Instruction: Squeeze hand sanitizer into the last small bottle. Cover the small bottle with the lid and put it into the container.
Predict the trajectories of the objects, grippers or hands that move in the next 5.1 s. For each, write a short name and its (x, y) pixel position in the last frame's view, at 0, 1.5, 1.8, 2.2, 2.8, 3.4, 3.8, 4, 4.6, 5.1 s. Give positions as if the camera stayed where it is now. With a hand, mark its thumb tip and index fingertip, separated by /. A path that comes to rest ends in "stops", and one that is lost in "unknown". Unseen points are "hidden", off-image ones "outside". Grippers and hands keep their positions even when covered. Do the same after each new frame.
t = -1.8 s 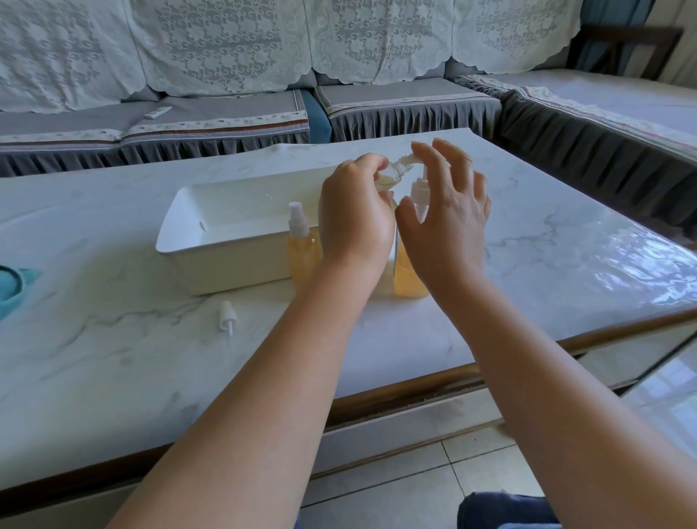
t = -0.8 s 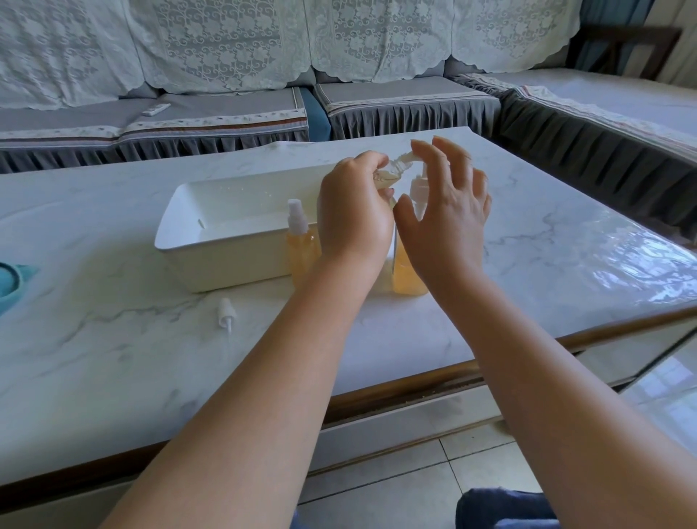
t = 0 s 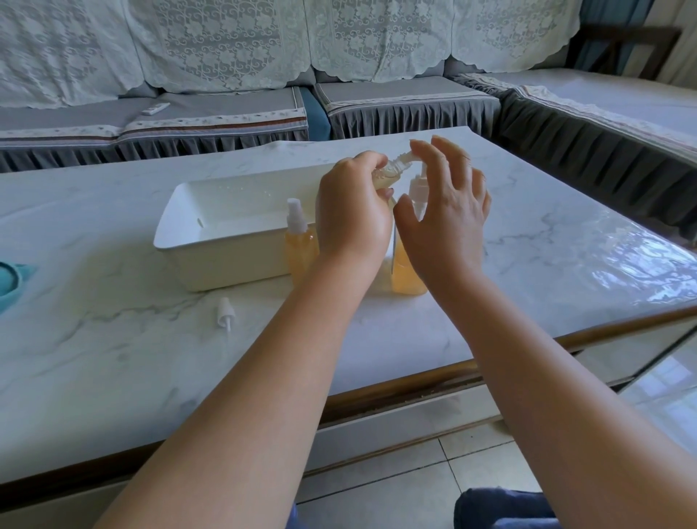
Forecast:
small clear bottle: (382, 178) (381, 179) (381, 180) (383, 181) (382, 183) (221, 198) (178, 246) (180, 253) (239, 275) (291, 284)
white spray lid: (224, 312) (224, 312) (224, 312) (224, 312) (224, 312) hidden hidden hidden (259, 236) (313, 181)
left hand: (378, 177)/(379, 147) (378, 174)/(382, 149) (378, 180)/(381, 153) (386, 181)/(384, 159) (386, 176)/(380, 164) (235, 199)/(215, 187) (187, 240)/(172, 236) (194, 262)/(175, 245) (250, 283)/(241, 275) (302, 304)/(291, 282)
right hand: (405, 198)/(415, 146) (405, 200)/(415, 144) (406, 200)/(415, 145) (407, 200)/(415, 143) (405, 198)/(416, 134) (300, 261)/(277, 235) (212, 308)/(218, 276) (204, 310)/(220, 278) (265, 238)/(264, 245) (311, 191)/(309, 198)

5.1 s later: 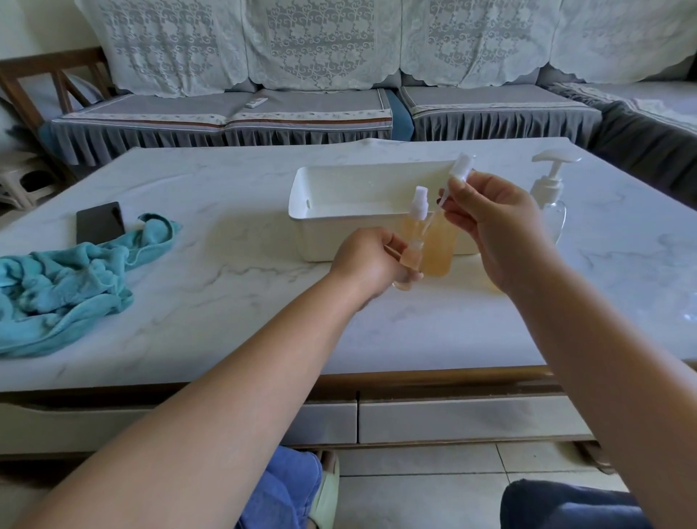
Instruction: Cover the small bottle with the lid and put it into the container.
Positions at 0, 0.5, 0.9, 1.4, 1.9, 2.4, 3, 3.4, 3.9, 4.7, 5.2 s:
small clear bottle: (409, 263) (429, 256) (437, 258) (438, 254) (438, 258) (438, 256) (436, 258) (438, 258) (436, 253) (438, 264) (423, 254)
white spray lid: (461, 170) (444, 218) (454, 220) (451, 215) (452, 221) (451, 218) (452, 220) (452, 222) (446, 217) (446, 221) (432, 214)
left hand: (417, 282)/(411, 261) (439, 275)/(432, 255) (446, 275)/(439, 255) (447, 272)/(438, 253) (447, 274)/(440, 253) (446, 275)/(442, 252) (445, 276)/(440, 254) (445, 276)/(440, 254) (444, 266)/(441, 252) (445, 270)/(452, 251) (441, 251)/(428, 244)
right hand: (450, 180)/(445, 186) (433, 232)/(428, 229) (433, 232)/(437, 248) (444, 225)/(436, 232) (430, 233)/(439, 242) (431, 229)/(430, 234) (431, 232)/(433, 242) (430, 230)/(435, 239) (444, 222)/(420, 235) (449, 223)/(419, 232) (456, 213)/(452, 223)

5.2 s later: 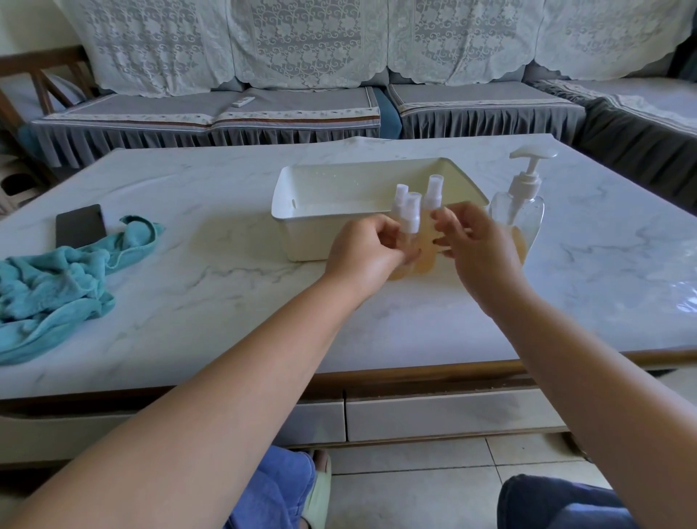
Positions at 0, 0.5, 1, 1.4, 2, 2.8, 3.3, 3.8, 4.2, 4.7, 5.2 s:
small clear bottle: (404, 252) (373, 254) (370, 255) (364, 173) (363, 208) hidden hidden hidden hidden hidden hidden
white spray lid: (411, 212) (374, 224) (369, 227) (365, 135) (361, 192) hidden hidden hidden hidden hidden hidden
slim amber spray bottle: (396, 221) (396, 221) (385, 231) (384, 133) (368, 175) hidden hidden hidden hidden hidden hidden
wider amber spray bottle: (428, 233) (427, 231) (419, 241) (422, 152) (399, 209) hidden hidden hidden hidden hidden hidden
hand sanitizer pump bottle: (515, 226) (515, 226) (515, 226) (515, 226) (515, 226) (515, 226) (515, 226) (513, 223) (519, 215) (501, 197) (454, 163)
white rectangular plastic container: (376, 208) (376, 208) (376, 208) (376, 208) (376, 208) (376, 208) (376, 208) (377, 209) (375, 208) (369, 198) (348, 167)
left hand: (421, 249)/(409, 241) (389, 255)/(372, 244) (387, 257)/(378, 241) (383, 178)/(374, 160) (351, 217)/(351, 222) (387, 195)/(372, 184) (431, 246)/(423, 199) (428, 240)/(418, 204) (401, 242)/(408, 196) (379, 225)/(393, 185) (362, 191)/(367, 156)
right hand: (436, 210)/(432, 220) (413, 246)/(434, 221) (393, 251)/(401, 223) (386, 168)/(403, 150) (365, 217)/(382, 197) (392, 189)/(397, 178) (485, 223)/(519, 220) (491, 229)/(549, 229) (526, 218)/(560, 201) (489, 209)/(533, 188) (442, 177)/(469, 167)

